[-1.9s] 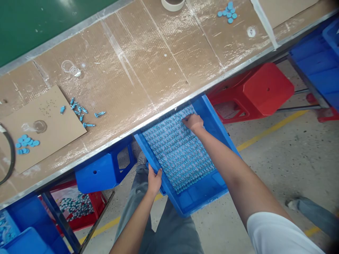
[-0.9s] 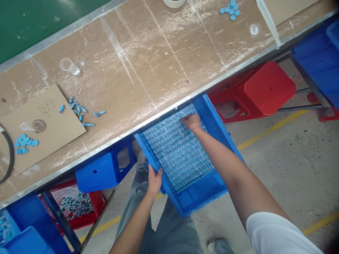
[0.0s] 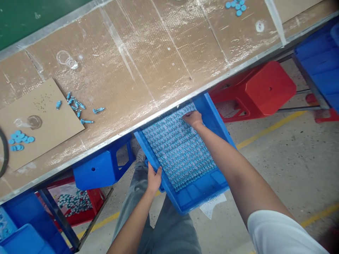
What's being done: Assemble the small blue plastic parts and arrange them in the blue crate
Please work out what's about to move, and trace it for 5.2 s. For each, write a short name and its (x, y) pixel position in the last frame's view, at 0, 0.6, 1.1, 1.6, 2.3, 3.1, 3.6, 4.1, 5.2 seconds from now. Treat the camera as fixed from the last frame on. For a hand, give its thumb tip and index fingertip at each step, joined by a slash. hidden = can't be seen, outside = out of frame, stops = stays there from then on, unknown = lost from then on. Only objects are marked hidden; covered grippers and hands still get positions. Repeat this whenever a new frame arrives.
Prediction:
small blue plastic part: (184, 117) (184, 118) (186, 114) (184, 114) (180, 118) (178, 119) stops
right hand: (184, 117)/(185, 118) (183, 119)/(184, 118) (184, 115)/(185, 112) (183, 114)/(185, 114) (178, 118)/(178, 116) (176, 121)/(174, 118) (174, 121)/(173, 119) stops

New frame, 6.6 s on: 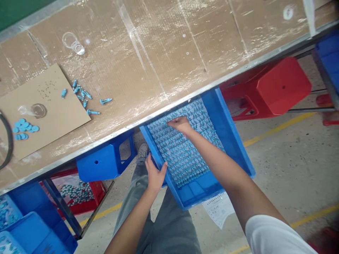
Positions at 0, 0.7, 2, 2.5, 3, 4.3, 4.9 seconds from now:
blue crate with rows of small parts: hidden (204, 148) (190, 145) (190, 146) (190, 144) (196, 152) (196, 152)
small blue plastic part: (169, 123) (200, 156) hidden hidden hidden hidden hidden
right hand: (166, 124)/(169, 125) (201, 159)/(200, 157) unknown

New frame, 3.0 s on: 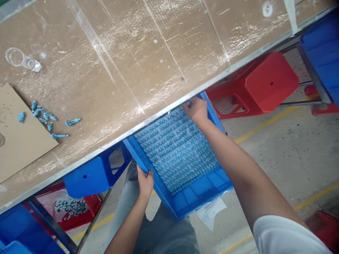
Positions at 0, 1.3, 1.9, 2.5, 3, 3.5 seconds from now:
blue crate with rows of small parts: (180, 152) (186, 159) (186, 160) (180, 161) stops
left hand: (151, 167)/(140, 158) (138, 151)/(131, 143) (139, 157)/(132, 145) stops
right hand: (184, 103)/(185, 102) (212, 195)/(216, 191) (219, 196)/(230, 194) (179, 108)/(179, 105) unknown

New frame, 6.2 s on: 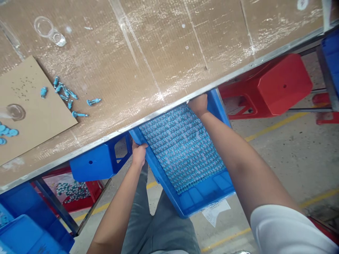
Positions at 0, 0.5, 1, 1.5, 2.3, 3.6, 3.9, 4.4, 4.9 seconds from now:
right hand: (187, 98)/(189, 97) (183, 102)/(186, 98) (184, 104)/(186, 98) (184, 103)/(187, 99) (182, 104)/(185, 97) (179, 106)/(182, 102) (179, 108)/(180, 102) (179, 107)/(180, 102) (183, 106)/(186, 104)

